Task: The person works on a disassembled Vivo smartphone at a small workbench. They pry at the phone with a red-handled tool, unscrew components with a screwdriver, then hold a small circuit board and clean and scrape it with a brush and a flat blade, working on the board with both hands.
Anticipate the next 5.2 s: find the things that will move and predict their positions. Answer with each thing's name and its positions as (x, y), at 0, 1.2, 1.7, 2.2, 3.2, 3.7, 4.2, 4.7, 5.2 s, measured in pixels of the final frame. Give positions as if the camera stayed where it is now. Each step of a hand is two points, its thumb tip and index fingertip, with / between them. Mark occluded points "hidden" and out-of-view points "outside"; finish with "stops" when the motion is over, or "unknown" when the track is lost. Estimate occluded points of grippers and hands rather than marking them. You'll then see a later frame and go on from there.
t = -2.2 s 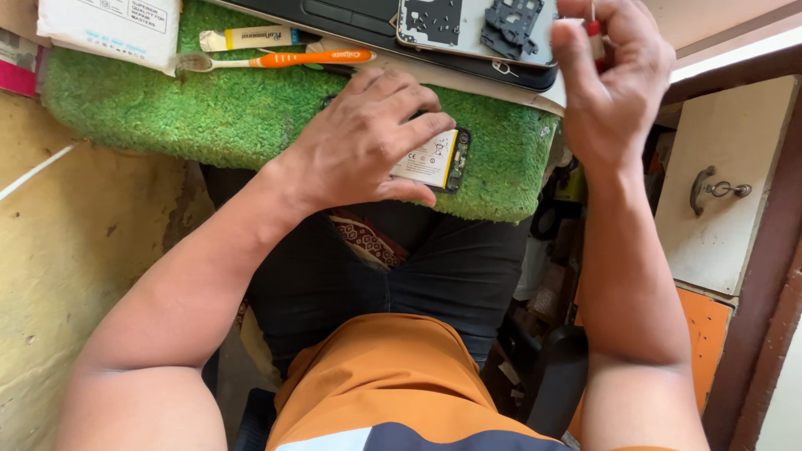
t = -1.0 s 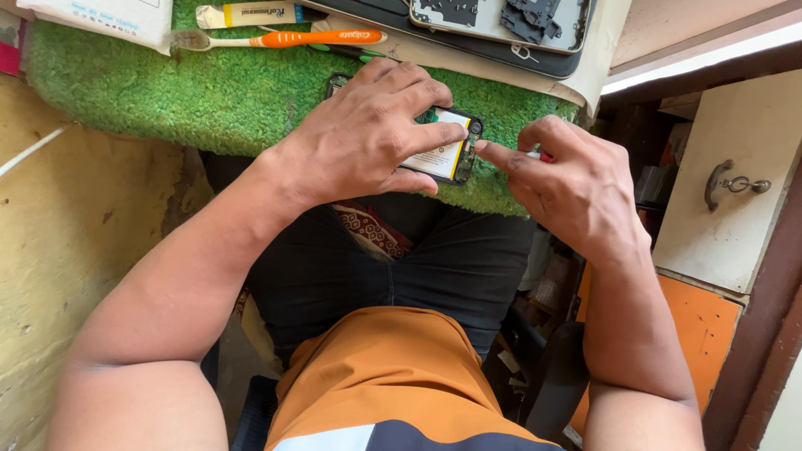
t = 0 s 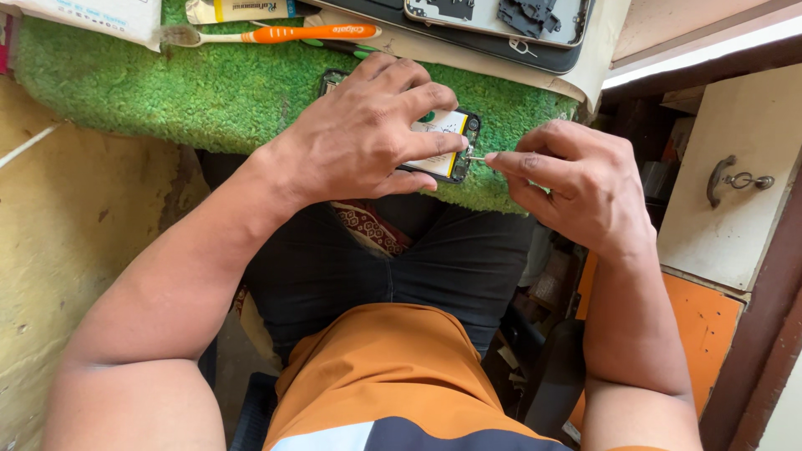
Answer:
red-handled screwdriver: (521, 167) (509, 139) (521, 120) (516, 117) (528, 100) (533, 113) (577, 127) (551, 138) (538, 132)
left hand: (425, 186)/(460, 142) (423, 186)/(453, 139) (430, 187)/(461, 159) (427, 187)/(450, 156) (432, 180)/(463, 123) (445, 184)/(467, 118) (437, 183)/(460, 120) (433, 183)/(459, 116) (432, 180)/(456, 114)
right hand: (509, 170)/(491, 159) (512, 147)/(487, 137) (519, 125)/(504, 115) (521, 128)/(495, 126) (518, 120)/(497, 119) (529, 112)/(524, 104) (574, 127)/(572, 117) (541, 139)/(586, 104) (531, 136)/(576, 104)

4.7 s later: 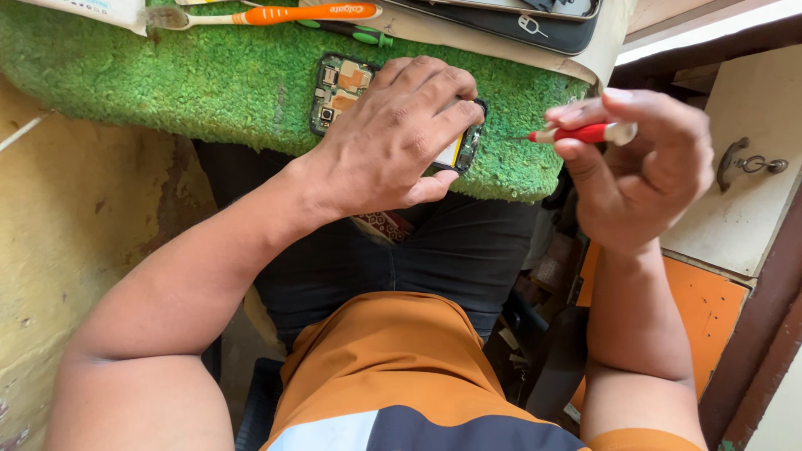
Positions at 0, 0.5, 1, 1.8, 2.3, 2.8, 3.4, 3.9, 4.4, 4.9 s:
opened Vivo smartphone: (399, 115) (397, 113) (385, 105) (389, 109) (389, 109) (389, 109) (389, 109) (388, 112) (390, 115) (383, 113)
red-handled screwdriver: (570, 134) (559, 130) (550, 149) (497, 91) stops
flat metal pry blade with white and yellow label: outside outside outside outside hidden hidden (491, 120) (620, 134) (582, 120) (535, 136)
left hand: (447, 178)/(475, 111) (447, 175)/(471, 109) (448, 156)/(459, 92) (391, 80)/(393, 63) outside outside (445, 142)/(454, 112) (436, 182)/(448, 78) (403, 186)/(453, 118) (388, 184)/(436, 136)
right hand: (560, 134)/(607, 99) (549, 132)/(596, 100) (535, 152)/(538, 132) (486, 102)/(501, 89) (482, 106)/(502, 86) (491, 111)/(510, 86) (498, 142)/(532, 105) (561, 131)/(595, 100) (572, 127)/(590, 99) (523, 142)/(535, 119)

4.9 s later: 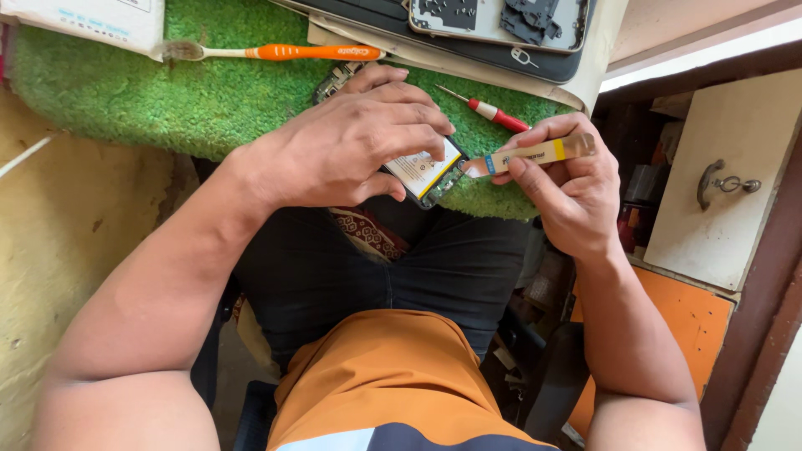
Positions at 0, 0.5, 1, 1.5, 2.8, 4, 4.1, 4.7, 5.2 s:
flat metal pry blade with white and yellow label: (528, 155) (508, 128) (499, 133) (498, 157) (545, 163) (565, 204) (541, 206) (533, 216) (544, 210)
small green circuit board: (445, 184) (440, 184) (440, 186) (455, 203) hidden (468, 218) (467, 225) (471, 241) (469, 236)
left hand: (394, 197)/(440, 154) (393, 197)/(436, 156) (393, 197)/(434, 158) (392, 195)/(444, 158) (387, 262)/(376, 260) (456, 250)/(480, 197) (458, 255)/(482, 201) (460, 281)/(501, 199) (456, 272)/(488, 206)
right hand: (518, 160)/(528, 139) (494, 136)/(492, 125) (491, 136)/(499, 107) (487, 159)/(502, 140) (531, 174)/(544, 164) (538, 198)/(523, 199) (509, 208)/(499, 209) (506, 214)/(501, 215) (524, 203)/(509, 211)

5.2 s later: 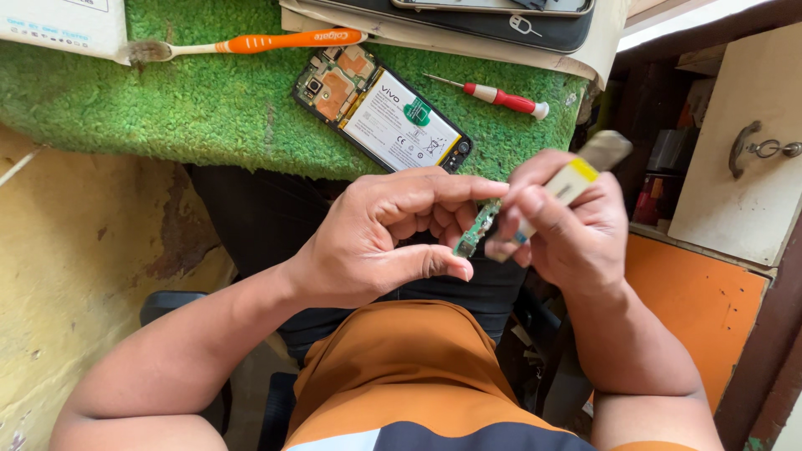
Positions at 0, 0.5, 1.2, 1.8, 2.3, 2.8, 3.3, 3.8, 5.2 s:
flat metal pry blade with white and yellow label: (558, 194) (586, 205) (585, 196) (575, 204) (576, 221) (580, 227) (580, 223) (579, 227) (579, 231)
small green circuit board: (477, 229) (475, 220) (475, 223) (468, 210) (467, 214) stops
left hand: (465, 268)/(495, 198) (463, 262)/(495, 182) (463, 258)/(495, 186) (460, 251)/(482, 171) (457, 256)/(480, 177) (457, 254)/(478, 179) (459, 253)/(475, 183) (455, 249)/(477, 185) (462, 247)/(481, 183)
right hand: (535, 189)/(519, 198) (535, 217)/(550, 197) (545, 206)/(546, 192) (509, 224)/(539, 188) (511, 231)/(544, 200) (510, 236)/(536, 207) (515, 229)/(539, 207) stops

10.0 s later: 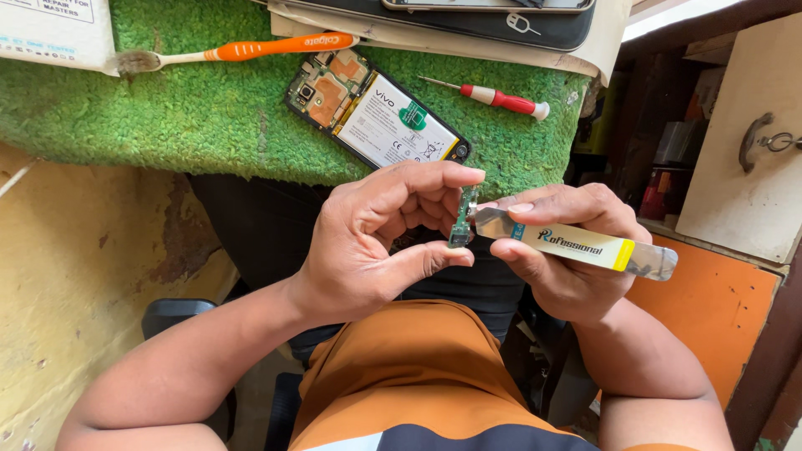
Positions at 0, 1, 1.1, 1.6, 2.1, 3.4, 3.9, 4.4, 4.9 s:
flat metal pry blade with white and yellow label: (576, 244) (583, 236) (584, 234) (582, 228) (565, 213) (554, 222) (549, 220) (595, 211) (599, 196)
left hand: (460, 259)/(472, 179) (456, 242)/(476, 199) (458, 242)/(479, 199) (462, 251)/(480, 187) (459, 238)/(473, 182) (460, 240)/(473, 179) (458, 239)/(470, 175) (466, 258)/(485, 175) (466, 268)/(483, 181)
right hand: (501, 244)/(530, 214) (509, 236)/(535, 214) (512, 237)/(534, 214) (515, 235)/(534, 208) (510, 225)/(519, 207) (502, 228)/(511, 206) (494, 228)/(506, 200) (525, 210)/(532, 183) (530, 205)/(531, 176)

